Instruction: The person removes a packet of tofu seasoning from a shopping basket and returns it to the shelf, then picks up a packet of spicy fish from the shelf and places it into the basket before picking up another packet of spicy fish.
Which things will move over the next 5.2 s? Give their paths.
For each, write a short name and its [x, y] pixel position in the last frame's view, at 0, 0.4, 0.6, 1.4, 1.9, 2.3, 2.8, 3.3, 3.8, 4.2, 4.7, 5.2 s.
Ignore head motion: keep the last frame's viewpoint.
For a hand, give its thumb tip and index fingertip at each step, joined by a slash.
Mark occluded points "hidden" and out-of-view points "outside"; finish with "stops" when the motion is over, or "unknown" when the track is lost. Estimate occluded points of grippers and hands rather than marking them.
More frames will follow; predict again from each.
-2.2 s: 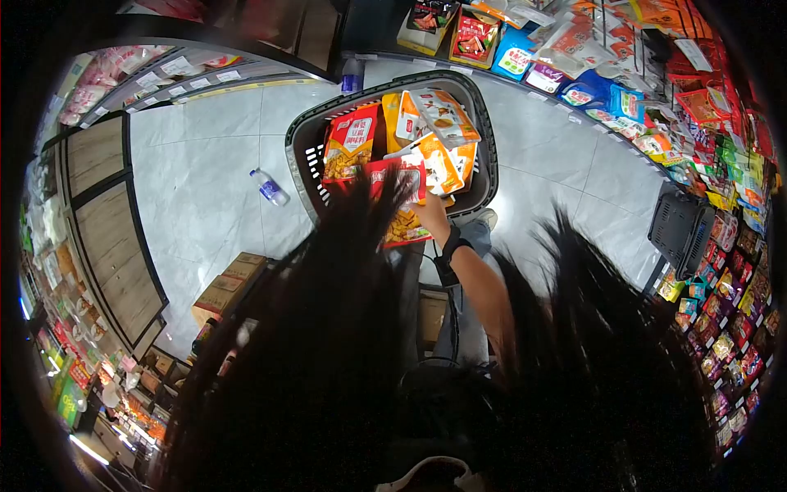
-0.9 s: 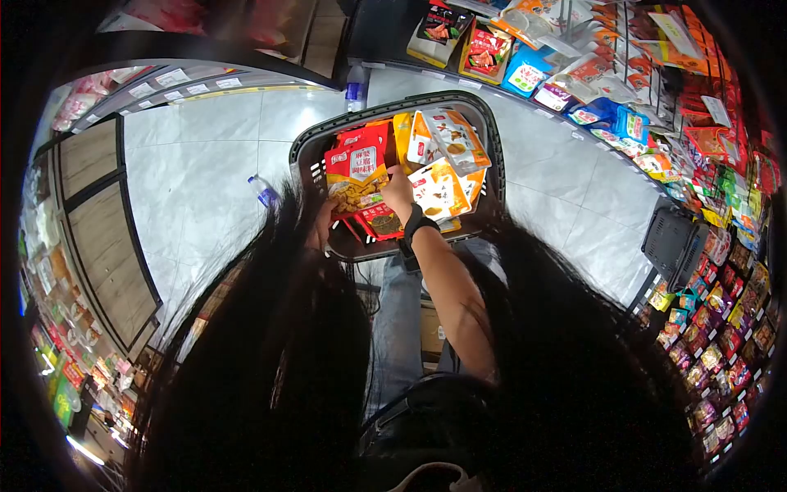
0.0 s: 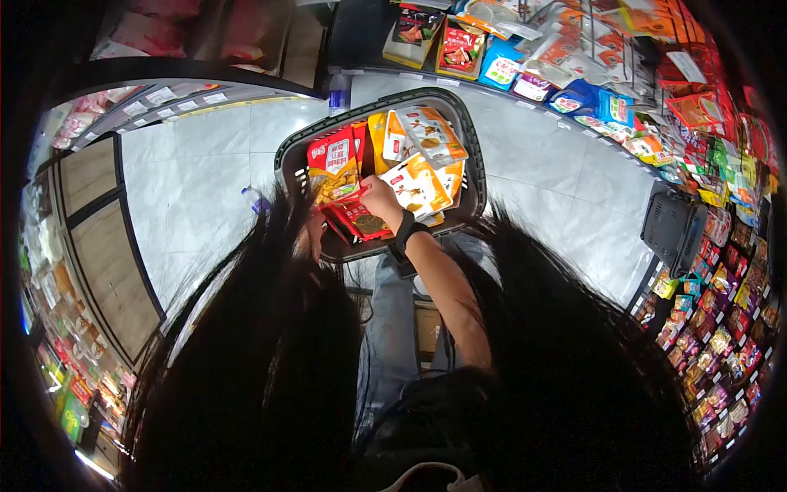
left hand: [320, 215]/[318, 210] [352, 216]/[350, 211] [408, 209]/[408, 203] [673, 300]/[672, 286] unknown
right hand: [362, 197]/[365, 183] [456, 210]/[456, 197] [524, 236]/[526, 223] [660, 292]/[661, 280] [767, 287]/[768, 276] unknown

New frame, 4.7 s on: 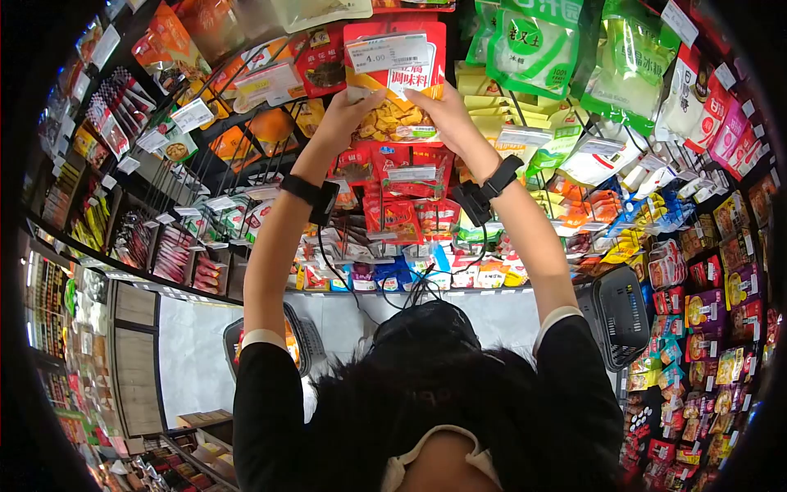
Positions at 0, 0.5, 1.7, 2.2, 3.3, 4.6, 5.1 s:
red mapo tofu seasoning packet: [395, 84] [394, 91] [395, 111] [396, 114] [383, 185] [287, 332] [303, 379]
left hand: [382, 94]/[384, 95] [381, 104]/[382, 108] [385, 125]/[387, 134] [382, 132]/[381, 146] [371, 212]/[374, 215] [278, 344]/[286, 339] [296, 390]/[304, 386]
right hand: [409, 93]/[410, 79] [408, 102]/[409, 87] [414, 126]/[415, 112] [415, 131]/[416, 116] [401, 207]/[405, 193] [297, 347]/[303, 333] [311, 391]/[316, 378]

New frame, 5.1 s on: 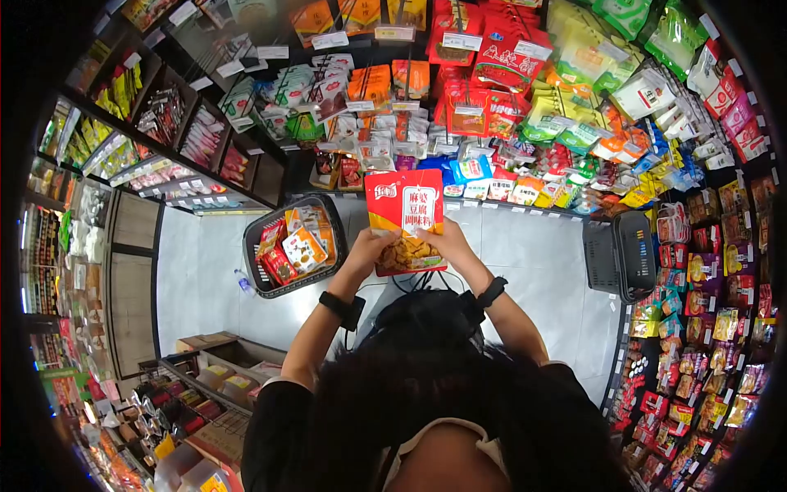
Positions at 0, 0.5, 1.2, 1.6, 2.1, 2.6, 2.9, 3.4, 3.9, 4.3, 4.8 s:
red mapo tofu seasoning packet: [406, 220] [369, 239] [289, 247] [278, 259] [281, 260] [277, 253] [271, 252] [269, 241] stops
left hand: [398, 232]/[402, 231] [349, 251]/[356, 249] [267, 253]/[273, 253] [261, 262]/[266, 260] [268, 265]/[270, 266] [264, 261]/[262, 259] [262, 258]/[255, 254] [261, 259]/[254, 250] [268, 240]/[269, 237] [309, 233]/[312, 230] [404, 224]/[409, 221]
right hand: [418, 232]/[419, 221] [367, 251]/[371, 240] [269, 249]/[274, 242] [262, 256]/[266, 252] [270, 257]/[274, 252] [272, 255]/[279, 241] [265, 256]/[272, 237] [261, 254]/[273, 236] [264, 227]/[269, 227] [348, 210]/[353, 210] [434, 207]/[435, 209]

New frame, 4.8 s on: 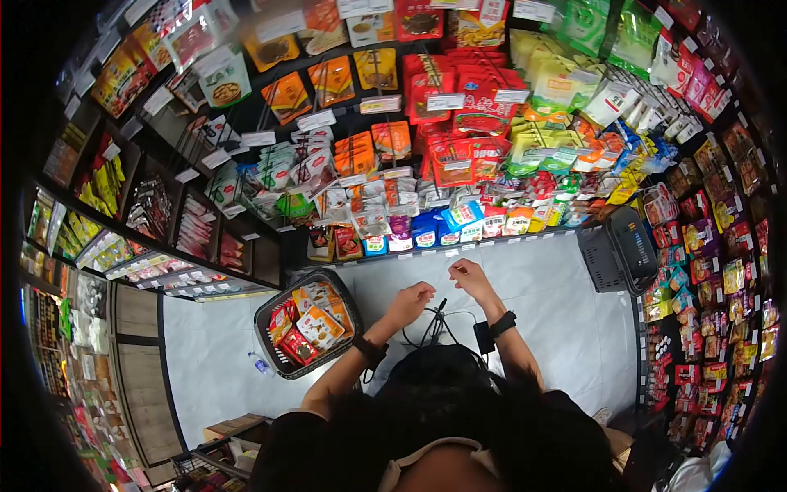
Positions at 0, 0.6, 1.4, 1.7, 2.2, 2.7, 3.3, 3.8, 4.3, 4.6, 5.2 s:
red mapo tofu seasoning packet: [478, 21] [478, 21] [479, 17] [483, 18] [485, 21] [502, 24] [509, 34] [508, 38] [512, 39] [512, 40] [519, 45]
left hand: [427, 295]/[430, 291] [475, 187]/[480, 188] [451, 24]/[443, 22] [468, 28]/[459, 23] [473, 26]/[469, 22] [493, 29]/[487, 27] [501, 38]/[497, 40] [503, 43]/[499, 46] [507, 44]/[502, 47] [508, 46]/[503, 48] [514, 49]/[509, 52]
right hand: [450, 270]/[450, 272] [506, 183]/[502, 184] [502, 32]/[501, 30] [495, 26]/[504, 23] [494, 19]/[514, 15] [516, 25]/[526, 21] [521, 46]/[513, 41] [520, 50]/[512, 51] [524, 50]/[516, 51] [524, 53]/[517, 56] [533, 56]/[525, 60]

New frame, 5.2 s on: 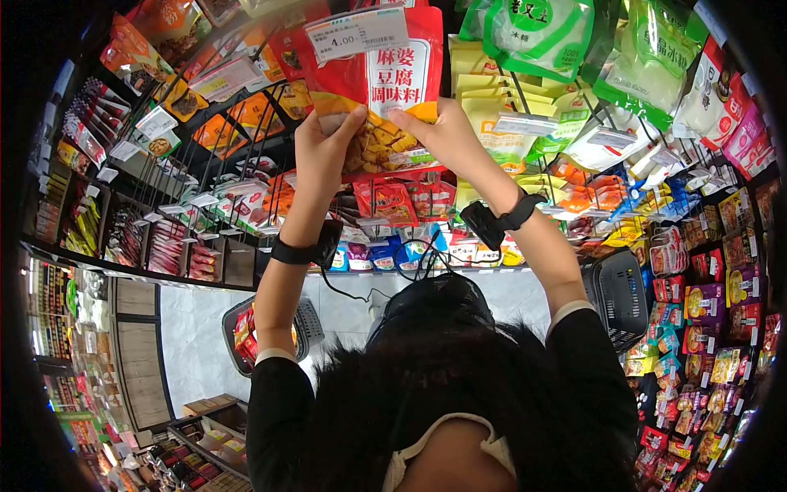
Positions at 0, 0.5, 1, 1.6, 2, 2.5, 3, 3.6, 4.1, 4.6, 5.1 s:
red mapo tofu seasoning packet: [376, 93] [373, 103] [381, 154] [373, 259] [327, 303] [331, 325] [326, 384] [251, 370] [235, 357] [231, 353] [221, 347]
left hand: [360, 108]/[357, 113] [358, 124]/[357, 128] [366, 184]/[366, 183] [346, 285]/[353, 275] [296, 319]/[306, 313] [304, 331]/[318, 327] [300, 389]/[313, 389] [232, 377]/[240, 374] [217, 365]/[222, 358] [220, 355]/[226, 349] [217, 354]/[220, 349]
right hand: [394, 115]/[397, 115] [394, 130]/[395, 126] [402, 188]/[401, 179] [391, 286]/[386, 262] [333, 328]/[332, 307] [338, 344]/[339, 333] [330, 401]/[331, 392] [254, 383]/[256, 377] [237, 365]/[241, 361] [229, 358]/[232, 354] [217, 346]/[221, 347]

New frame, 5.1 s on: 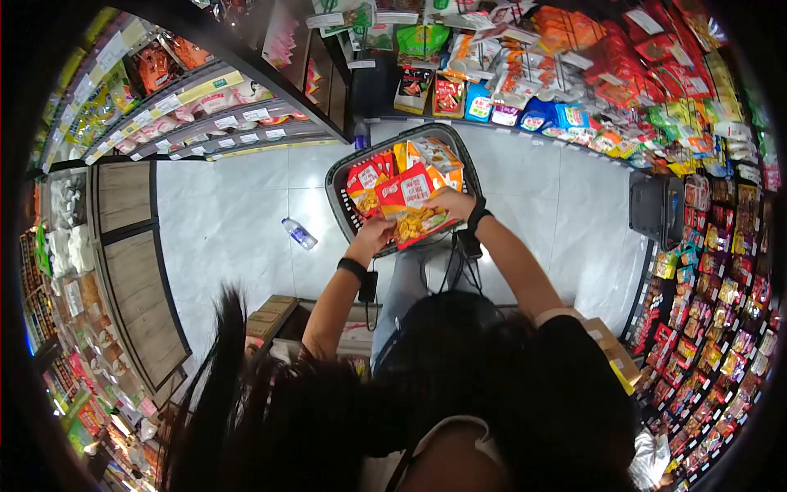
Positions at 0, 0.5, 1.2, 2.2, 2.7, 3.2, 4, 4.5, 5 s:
red mapo tofu seasoning packet: [413, 205] [385, 204] [372, 183] [377, 185] [377, 185] [377, 185] hidden hidden hidden
left hand: [396, 221]/[396, 211] [375, 222]/[369, 216] [379, 217]/[375, 211] [581, 243]/[578, 241] [615, 174]/[612, 172] [691, 140]/[689, 140] unknown
right hand: [423, 203]/[421, 205] [395, 200]/[401, 194] [407, 199]/[405, 195] [616, 245]/[614, 239] [672, 213]/[669, 208] [710, 161]/[707, 156] unknown

